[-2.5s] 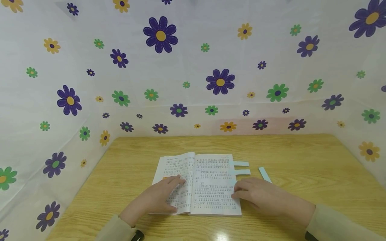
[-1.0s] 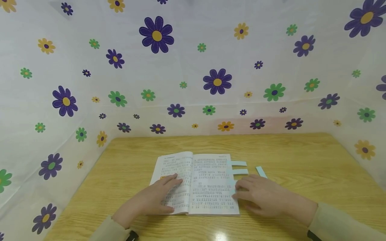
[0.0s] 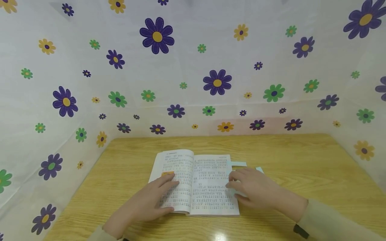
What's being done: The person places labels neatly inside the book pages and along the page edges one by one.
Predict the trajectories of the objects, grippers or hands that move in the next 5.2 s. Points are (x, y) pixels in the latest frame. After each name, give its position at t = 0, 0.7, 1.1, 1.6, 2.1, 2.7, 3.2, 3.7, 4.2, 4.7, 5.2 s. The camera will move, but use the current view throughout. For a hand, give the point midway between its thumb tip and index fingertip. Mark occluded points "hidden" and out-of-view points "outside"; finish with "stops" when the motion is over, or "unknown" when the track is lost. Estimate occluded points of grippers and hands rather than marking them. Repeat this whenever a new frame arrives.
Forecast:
yellow-covered paperback book: (194, 184) (194, 183) (195, 182) (196, 181) (199, 180) (201, 180) (205, 181) (207, 182) (209, 182) stops
left hand: (172, 191) (169, 192) (168, 187) (169, 186) (172, 182) (175, 177) (183, 178) (193, 185) (194, 190) (194, 194) (195, 196)
right hand: (222, 188) (211, 183) (205, 182) (200, 180) (193, 173) (194, 170) (197, 171) (203, 171) (212, 174) (220, 177) (223, 175)

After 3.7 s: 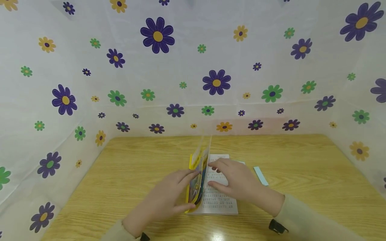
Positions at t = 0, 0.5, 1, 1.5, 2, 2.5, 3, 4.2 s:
left hand: (192, 183) (193, 189) (193, 193) (193, 194) stops
right hand: (202, 170) (211, 173) (218, 176) (221, 174) (223, 181) (225, 186) (225, 188) (226, 189)

